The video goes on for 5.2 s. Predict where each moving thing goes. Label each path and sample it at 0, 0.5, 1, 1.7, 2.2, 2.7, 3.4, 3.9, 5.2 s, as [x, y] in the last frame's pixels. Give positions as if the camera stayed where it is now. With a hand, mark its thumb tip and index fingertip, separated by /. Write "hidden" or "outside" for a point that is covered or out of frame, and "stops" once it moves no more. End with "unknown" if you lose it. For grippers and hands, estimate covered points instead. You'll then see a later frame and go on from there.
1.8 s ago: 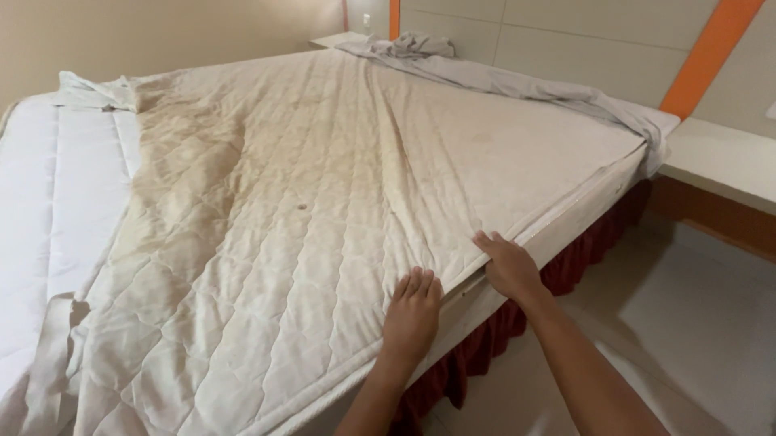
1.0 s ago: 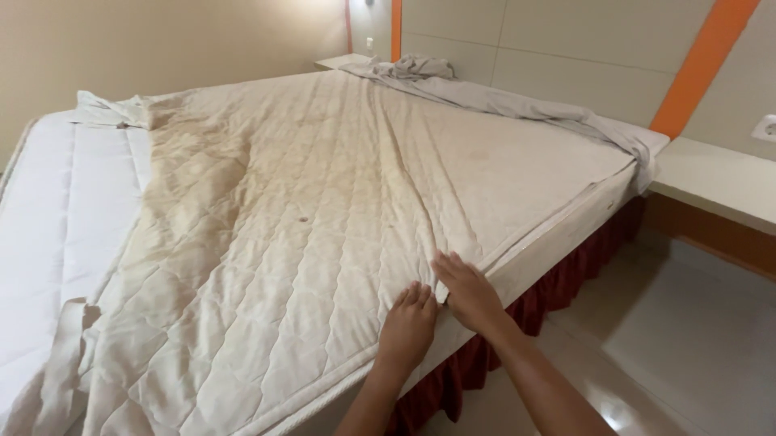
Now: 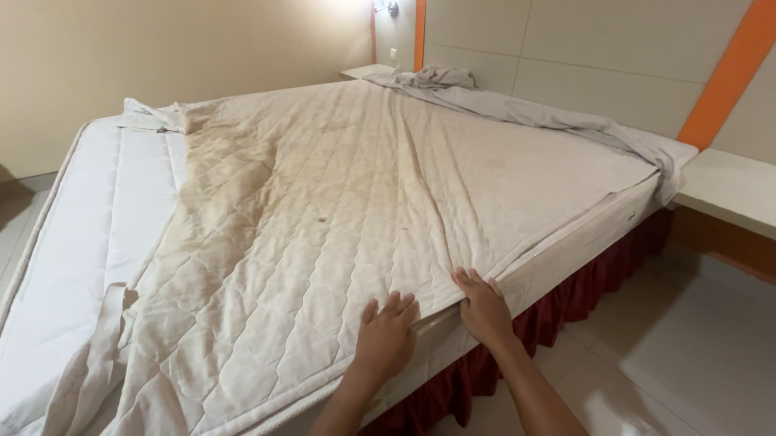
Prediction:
stained quilted mattress protector: [364, 197] [366, 197] [365, 198] [352, 140] stops
left hand: [407, 329]/[414, 306] [408, 330]/[415, 316] [406, 333]/[414, 314] [363, 356]/[353, 317] [366, 350]/[351, 307] [349, 312]/[346, 284] [239, 51]/[254, 25] outside unknown
right hand: [468, 300]/[456, 273] [465, 297]/[458, 275] [428, 271]/[434, 262] [400, 306]/[402, 276] [396, 300]/[399, 272] [431, 293]/[431, 262] [671, 44]/outside outside outside

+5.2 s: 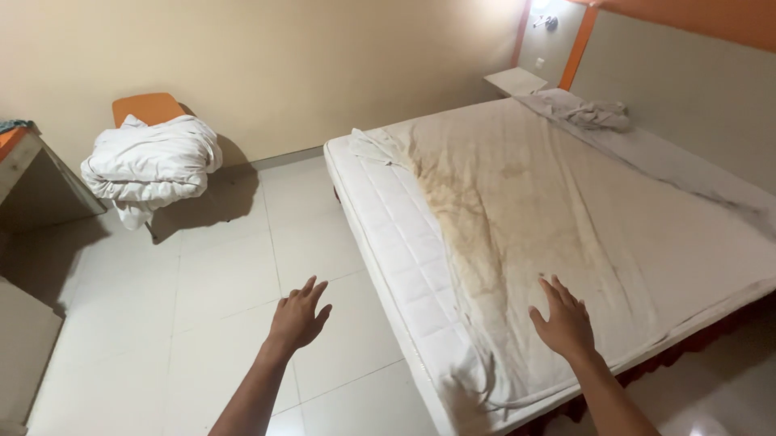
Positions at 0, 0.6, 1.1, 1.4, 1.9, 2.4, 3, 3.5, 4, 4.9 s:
stained quilted mattress protector: [558, 224] [558, 224] [558, 224] [558, 224] [558, 224] [558, 224] [558, 224] [525, 236] [530, 253] [539, 251]
left hand: [327, 308]/[322, 282] [272, 278]/[272, 255] [302, 231]/[301, 213] [327, 226]/[327, 210] [364, 219]/[366, 209] [394, 229]/[397, 220] [435, 253]/[437, 243] [442, 255]/[446, 244] [460, 252]/[466, 241] [490, 245]/[498, 233]
right hand: [531, 310]/[543, 279] [467, 297]/[479, 269] [465, 268]/[477, 244] [472, 264]/[486, 243] [468, 256]/[479, 239] [466, 251]/[477, 239] [465, 243]/[476, 232] [479, 247]/[478, 231] [498, 250]/[506, 234] [482, 246]/[491, 233]

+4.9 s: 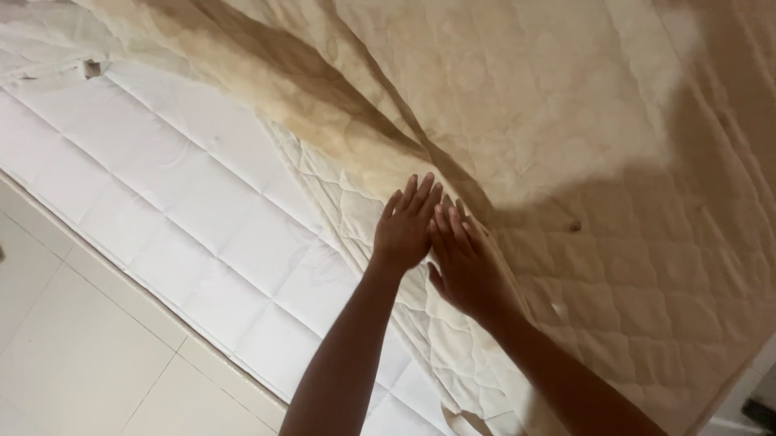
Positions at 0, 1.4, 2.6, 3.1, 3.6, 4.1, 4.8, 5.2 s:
stained quilted mattress protector: [521, 151] [512, 163] [509, 171] [499, 172] [496, 181] [489, 194] [505, 190] [501, 194]
left hand: [431, 220]/[438, 184] [377, 283]/[385, 264] [415, 252]/[426, 225] [384, 283]/[397, 260] [353, 311]/[364, 287] [378, 333]/[376, 293] [417, 289]/[409, 250] [393, 316]/[404, 275]
right hand: [428, 267]/[432, 221] [406, 306]/[395, 279] [436, 270]/[433, 240] [412, 294]/[401, 270] [387, 329]/[366, 300] [407, 300]/[398, 273] [412, 312]/[416, 274] [394, 329]/[418, 277]

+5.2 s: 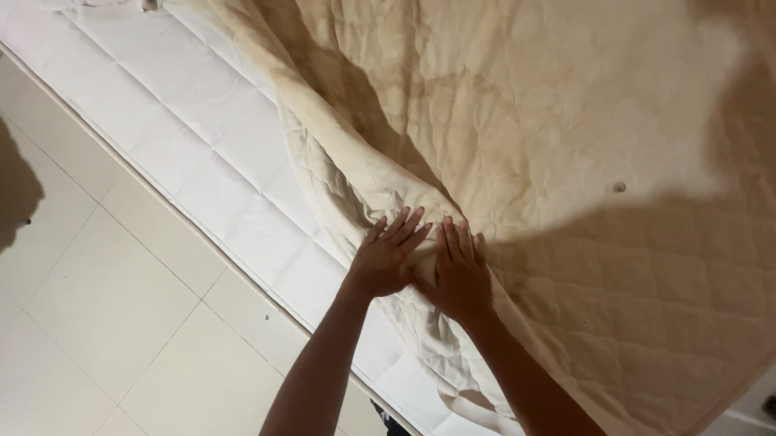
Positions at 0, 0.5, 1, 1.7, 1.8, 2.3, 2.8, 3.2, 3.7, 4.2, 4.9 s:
stained quilted mattress protector: [533, 157] [529, 162] [512, 166] [502, 188] [500, 188] [530, 179] [539, 173] [537, 154] [539, 161] [528, 181] [545, 201]
left hand: [413, 265]/[427, 226] [415, 257]/[417, 236] [359, 305]/[365, 285] [354, 327]/[353, 294] [362, 339]/[364, 302] [462, 368]/[466, 335] [504, 319]/[498, 279] [507, 282]/[489, 239] [497, 286]/[491, 243] [479, 284]/[480, 263] [471, 355]/[472, 336]
right hand: [413, 276]/[441, 228] [432, 265]/[430, 232] [383, 307]/[376, 278] [377, 332]/[378, 297] [393, 336]/[396, 303] [512, 325]/[514, 300] [531, 270]/[535, 245] [518, 287]/[514, 256] [494, 303]/[504, 255] [489, 290]/[485, 268] [483, 361]/[476, 340]

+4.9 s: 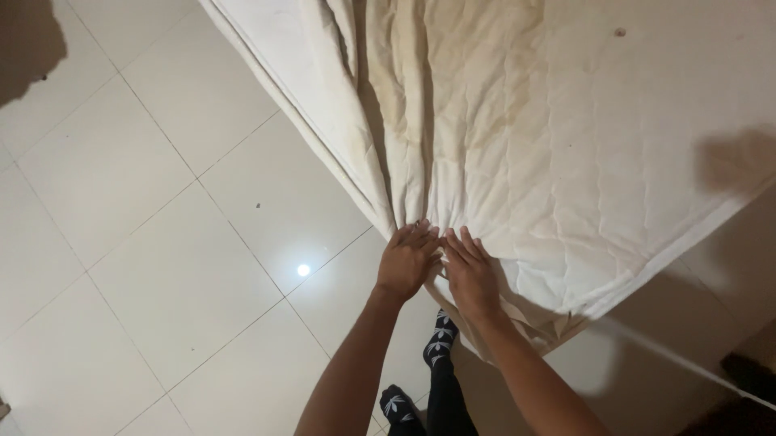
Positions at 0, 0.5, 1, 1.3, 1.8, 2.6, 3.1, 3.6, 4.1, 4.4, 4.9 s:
stained quilted mattress protector: [527, 109] [524, 104] [562, 112] [560, 117] [556, 119] [539, 140] [537, 155] [543, 169] [572, 163] [572, 168] [582, 173]
left hand: [437, 257]/[440, 240] [457, 273]/[457, 240] [513, 304]/[503, 251] [522, 295]/[508, 247] [524, 291]/[504, 245] [484, 301]/[485, 278] [442, 331]/[449, 313] [539, 361]/[518, 313] [541, 335]/[523, 306] [544, 359]/[529, 333] [538, 385]/[528, 348]
right hand: [446, 261]/[443, 241] [466, 277]/[467, 243] [518, 305]/[535, 252] [526, 298]/[536, 249] [526, 293]/[532, 250] [519, 287]/[514, 259] [530, 311]/[527, 282] [580, 326]/[584, 279] [602, 316]/[585, 280] [613, 337]/[602, 298] [596, 355]/[599, 309]

